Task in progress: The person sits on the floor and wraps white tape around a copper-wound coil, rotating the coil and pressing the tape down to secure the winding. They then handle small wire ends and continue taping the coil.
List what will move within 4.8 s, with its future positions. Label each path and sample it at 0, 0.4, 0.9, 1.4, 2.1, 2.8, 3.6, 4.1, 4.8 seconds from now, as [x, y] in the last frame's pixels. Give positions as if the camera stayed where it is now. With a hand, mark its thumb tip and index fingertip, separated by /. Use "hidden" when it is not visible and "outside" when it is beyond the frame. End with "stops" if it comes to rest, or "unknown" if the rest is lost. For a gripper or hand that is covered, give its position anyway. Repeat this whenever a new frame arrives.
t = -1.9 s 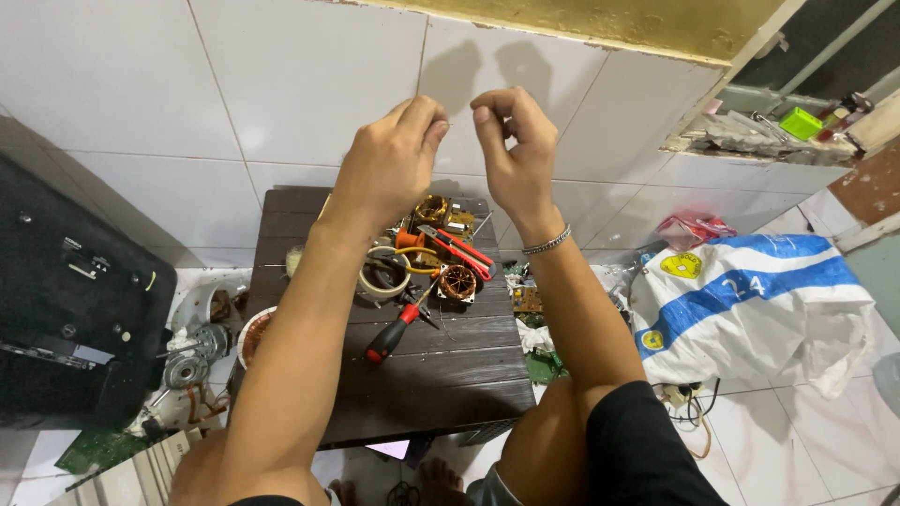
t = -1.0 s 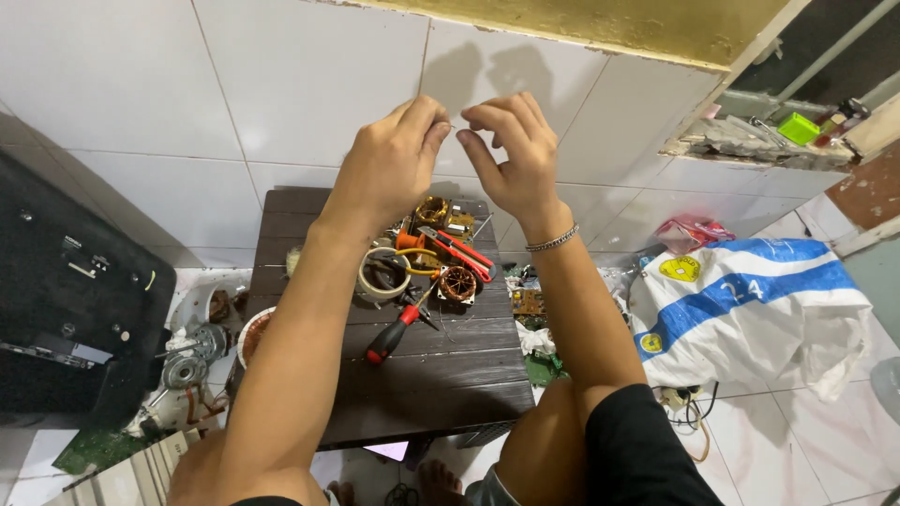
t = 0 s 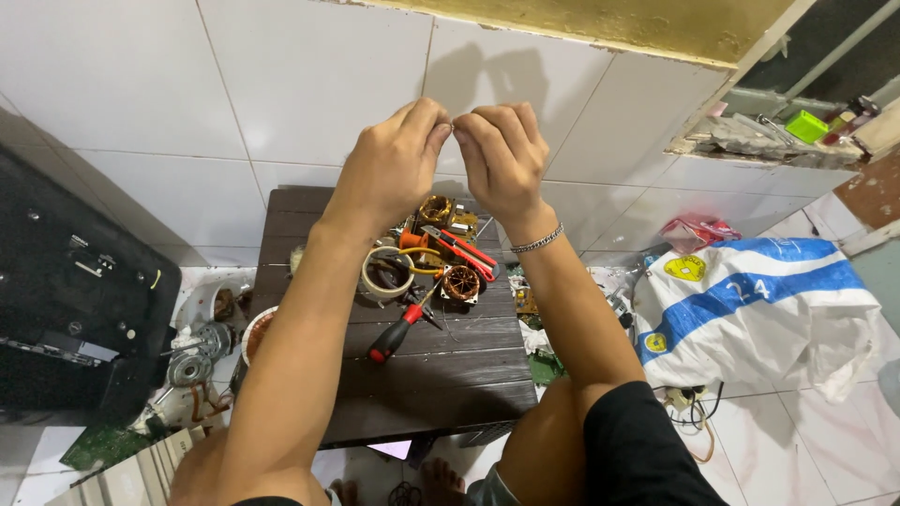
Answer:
left hand: [442, 125]/[441, 131] [440, 126]/[438, 128] [438, 129]/[436, 130] [440, 129]/[437, 131] [440, 129]/[440, 134] [446, 136]/[446, 146] [445, 125]/[447, 134] [451, 129]/[447, 138] [455, 137]/[453, 148]
right hand: [458, 122]/[453, 118] [468, 120]/[469, 108] [456, 123]/[454, 129] [460, 123]/[460, 116] [470, 122]/[467, 111] [462, 122]/[459, 142] [455, 123]/[455, 119] [464, 122]/[457, 130] [473, 117]/[461, 129]

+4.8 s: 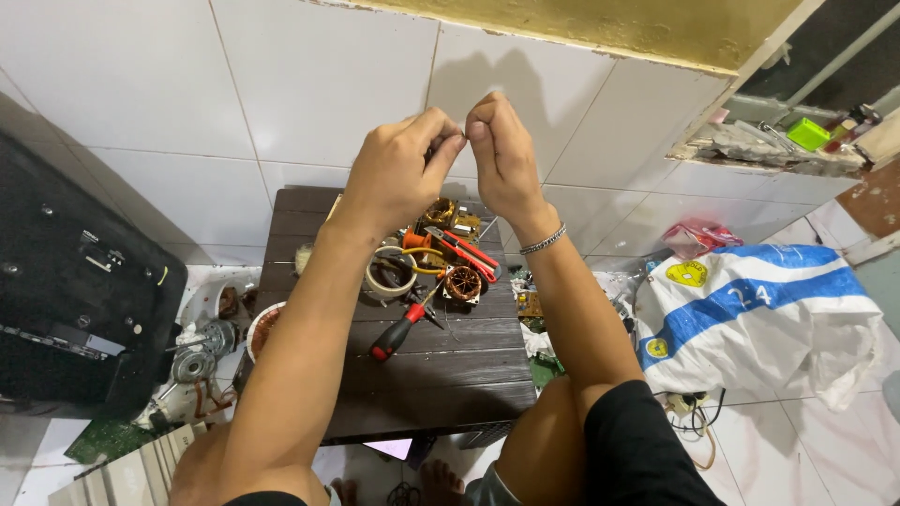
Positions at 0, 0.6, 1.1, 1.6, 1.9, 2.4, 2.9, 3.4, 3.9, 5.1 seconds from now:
white-taped toroidal copper coil: [264, 329] [264, 329] [264, 329] [276, 341] [279, 331] [281, 317] [292, 320] [298, 320] [296, 322] [274, 320]
thin copper wire: [465, 134] [451, 90] [450, 154] [450, 199] [455, 192] [465, 178] hidden hidden hidden [415, 315]
left hand: [457, 138]/[455, 148] [443, 99]/[444, 102] [309, 248]/[309, 237] [328, 353]/[288, 336] [313, 330]/[288, 330] [303, 315]/[280, 310] [341, 336]/[311, 320] [335, 345]/[310, 320] [310, 321]/[292, 319] [223, 310]/[254, 287]
right hand: [476, 118]/[463, 130] [451, 128]/[431, 117] [447, 155]/[467, 178] [477, 195]/[463, 202] [484, 148]/[479, 164] [479, 181]/[473, 194] [449, 189]/[434, 186] [536, 272]/[532, 287] [547, 352]/[539, 358] [429, 318]/[419, 319]

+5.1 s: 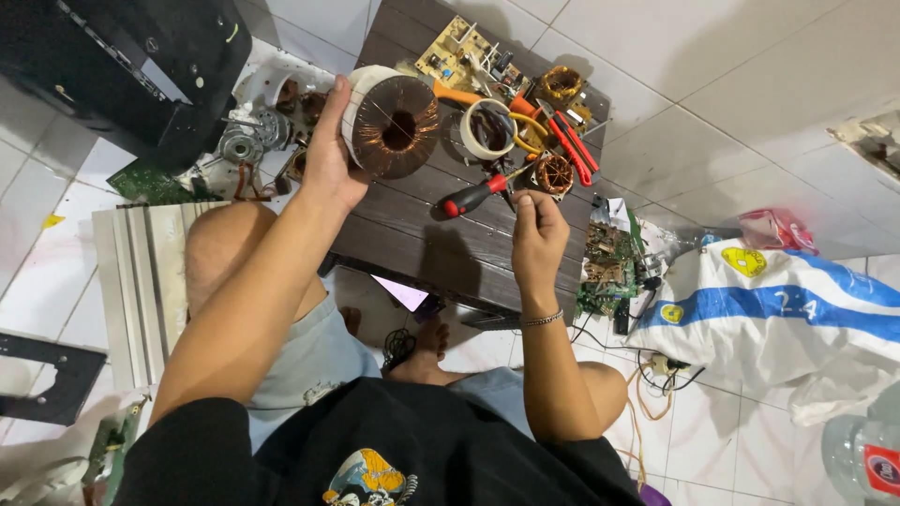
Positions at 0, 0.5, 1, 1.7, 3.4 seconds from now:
white-taped toroidal copper coil: [390, 122] [410, 138] [404, 148] [409, 150] [412, 153]
thin copper wire: [512, 191] [435, 162] hidden hidden hidden
left hand: [340, 86]/[371, 80] [382, 117]/[390, 122] [406, 126]/[394, 147] [370, 145]/[376, 140] outside
right hand: [525, 200]/[513, 198] [438, 174]/[439, 175] [416, 165]/[411, 169] [416, 165]/[408, 165] [412, 110]/[402, 69]

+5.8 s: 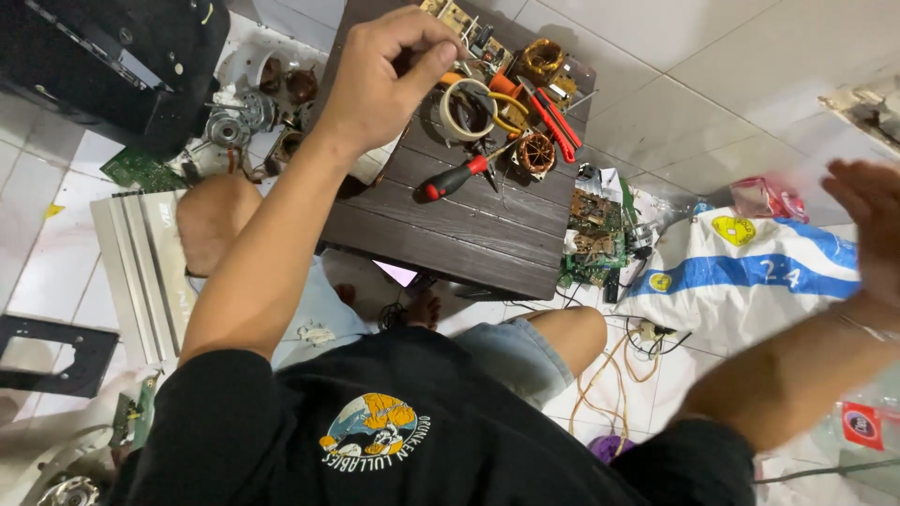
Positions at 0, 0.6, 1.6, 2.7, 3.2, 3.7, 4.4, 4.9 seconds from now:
white-taped toroidal copper coil: [375, 157] [371, 136] [363, 150] [356, 153] [350, 147] [362, 144] [350, 134] [335, 140]
thin copper wire: [468, 63] [394, 28] hidden [344, 105] [349, 66] [367, 61] [363, 31] [411, 6]
left hand: [449, 53]/[459, 59] [369, 20]/[381, 22] unknown
right hand: outside/[879, 132] [384, 92]/[375, 76] [381, 106]/[366, 91] [376, 115]/[363, 102] [396, 122]/[385, 111] [414, 131]/[406, 123] [408, 131]/[405, 124] [375, 79]/[372, 85]

